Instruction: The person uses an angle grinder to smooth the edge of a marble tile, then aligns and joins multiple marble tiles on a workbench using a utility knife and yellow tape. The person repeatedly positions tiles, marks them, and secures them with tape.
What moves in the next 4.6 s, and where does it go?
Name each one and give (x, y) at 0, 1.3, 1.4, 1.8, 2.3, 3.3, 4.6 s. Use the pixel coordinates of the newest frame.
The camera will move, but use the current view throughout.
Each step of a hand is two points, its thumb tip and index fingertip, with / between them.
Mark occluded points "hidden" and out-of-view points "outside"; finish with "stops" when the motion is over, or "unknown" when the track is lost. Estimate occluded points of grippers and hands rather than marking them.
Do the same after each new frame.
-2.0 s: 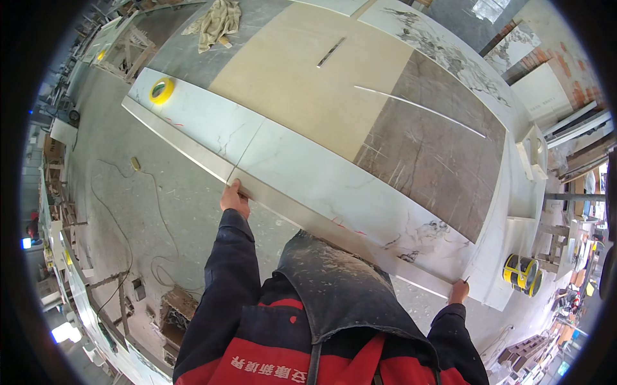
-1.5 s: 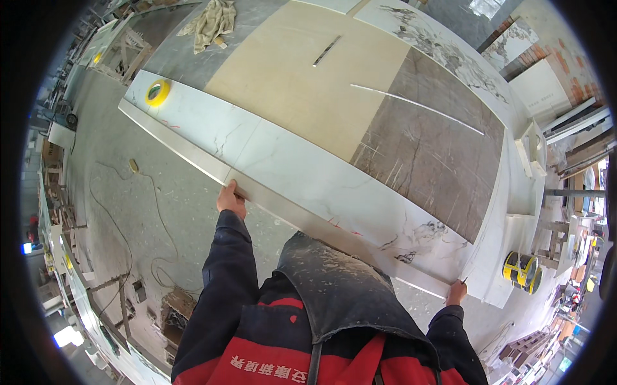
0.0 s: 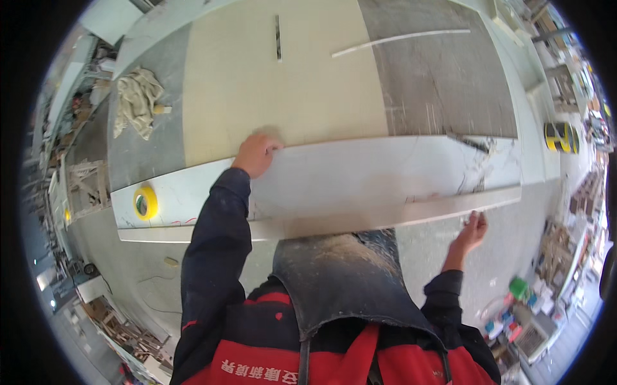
long marble tile with raised edge: (386, 178) (366, 176) stops
right hand: (471, 211)/(475, 209) (333, 220)/(333, 215) (332, 220)/(332, 215) (377, 222)/(372, 215) (416, 213)/(413, 210) (392, 215)/(387, 209) (370, 221)/(360, 205)

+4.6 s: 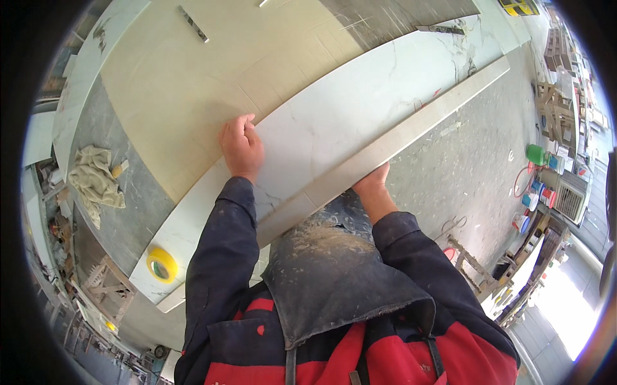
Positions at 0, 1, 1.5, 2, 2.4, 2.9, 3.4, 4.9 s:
yellow tape roll: (162, 266) (162, 266) (162, 266) (162, 266) (162, 266) (162, 266) (162, 266) (244, 362)
black utility knife: (441, 30) (441, 30) (441, 30) (441, 30) (441, 30) (431, 33) (440, 67) (232, 382)
long marble tile with raised edge: (357, 108) (363, 94) (394, 87) (381, 96) (325, 119) stops
left hand: (248, 127)/(252, 117) (231, 131)/(223, 125) (239, 155)/(235, 152) (245, 161)/(241, 149) (248, 144)/(248, 139) (278, 139)/(276, 127) (208, 263)/(193, 262) (256, 357)/(249, 357)
right hand: (384, 148)/(365, 138) (498, 89)/(495, 90) (486, 49)/(489, 49) (487, 45)/(491, 49) (470, 42)/(474, 37) (432, 47)/(427, 35) (426, 51)/(416, 47) (242, 362)/(236, 359)

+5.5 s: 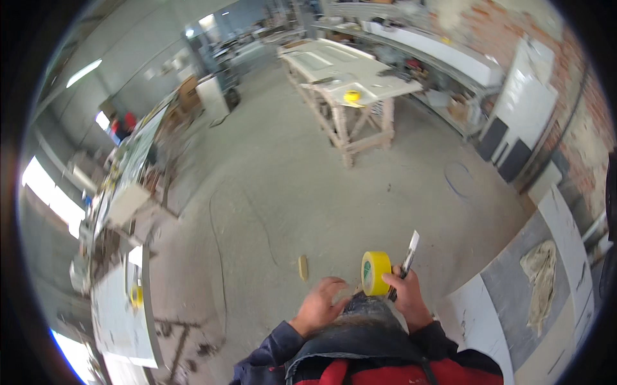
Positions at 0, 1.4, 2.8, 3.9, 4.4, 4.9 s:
yellow tape roll: (376, 273) (536, 172) (563, 230) stops
black utility knife: (405, 264) (545, 180) (556, 230) stops
left hand: (348, 298)/(347, 285) (491, 130)/(491, 131) (578, 189)/(578, 194) (583, 303)/(580, 309) (578, 312)/(575, 318) (581, 306)/(578, 313)
right hand: (386, 274)/(400, 278) (538, 193)/(536, 188) (541, 241)/(536, 240) (532, 190)/(525, 190) (535, 189)/(531, 188) (534, 185)/(529, 184)

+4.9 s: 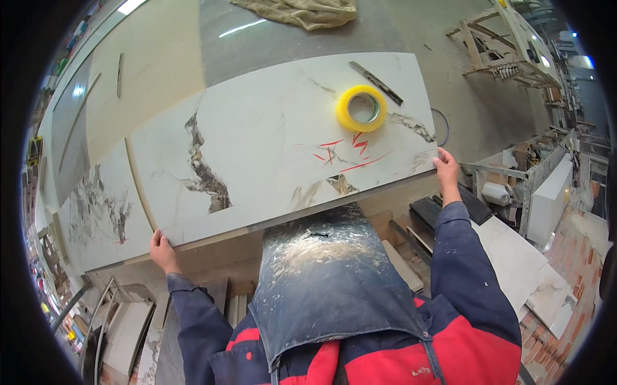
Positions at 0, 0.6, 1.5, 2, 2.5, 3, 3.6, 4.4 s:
narrow white marble strip: (304, 198) (303, 198) (310, 194) (308, 195) (299, 200) (299, 200) (301, 199) (283, 204)
left hand: (163, 237)/(157, 229) (162, 236)/(156, 229) (160, 237)/(155, 229) (160, 237)/(155, 230) (166, 236)/(160, 228) (165, 234)/(159, 228) (164, 227)/(159, 222) (131, 88)/(128, 90)
right hand: (433, 159)/(437, 148) (435, 158)/(438, 147) (434, 157)/(437, 147) (433, 156)/(437, 146) (438, 157)/(441, 146) (437, 157)/(441, 146) (435, 157)/(437, 148) (409, 266)/(416, 260)

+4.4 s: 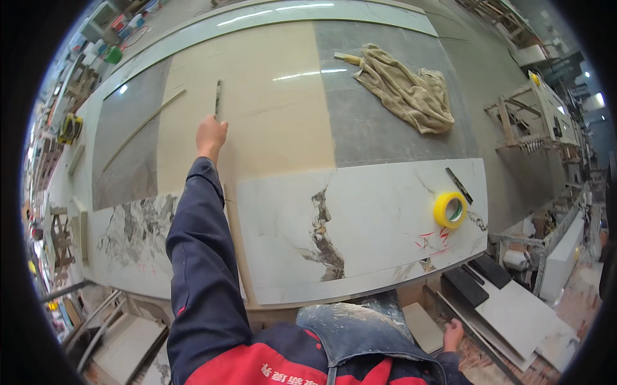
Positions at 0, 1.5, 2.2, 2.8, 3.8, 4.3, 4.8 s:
thin metal blade: (217, 100) (249, 297) (251, 285) (253, 285) (251, 287) (247, 238) (232, 126)
left hand: (223, 127)/(215, 126) (237, 269)/(247, 268) (243, 264)/(253, 259) (249, 272)/(267, 265) (248, 274)/(267, 267) (241, 231)/(258, 214) (213, 259)/(205, 242)
right hand: (448, 324)/(454, 319) (258, 313)/(266, 308) (257, 299)/(263, 303) (265, 305)/(276, 304) (254, 293)/(270, 278) (294, 304)/(309, 292) (392, 286)/(399, 275)

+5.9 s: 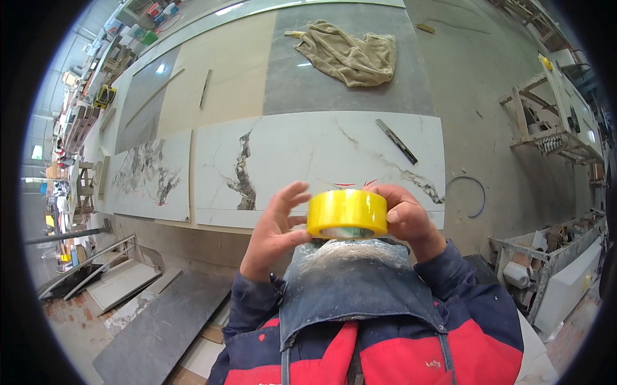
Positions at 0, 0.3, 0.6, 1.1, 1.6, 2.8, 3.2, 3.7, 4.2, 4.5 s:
yellow tape roll: (347, 214) (319, 223) (272, 230) (260, 238) (269, 245) (419, 215) (435, 221) (433, 222) (419, 216) (419, 218)
left hand: (308, 232)/(298, 185) (301, 249)/(296, 208) (273, 246)/(266, 218) (269, 252)/(263, 223) (276, 258)/(271, 228) (192, 213)/(193, 215) (198, 209)/(200, 211) stops
right hand: (392, 216)/(361, 202) (372, 220)/(332, 204) (311, 246)/(292, 203) (291, 249)/(280, 216) (301, 232)/(297, 232) (416, 219)/(435, 214) (430, 213)/(452, 217) (429, 212)/(450, 216) (419, 212)/(436, 212) (415, 213)/(429, 213)

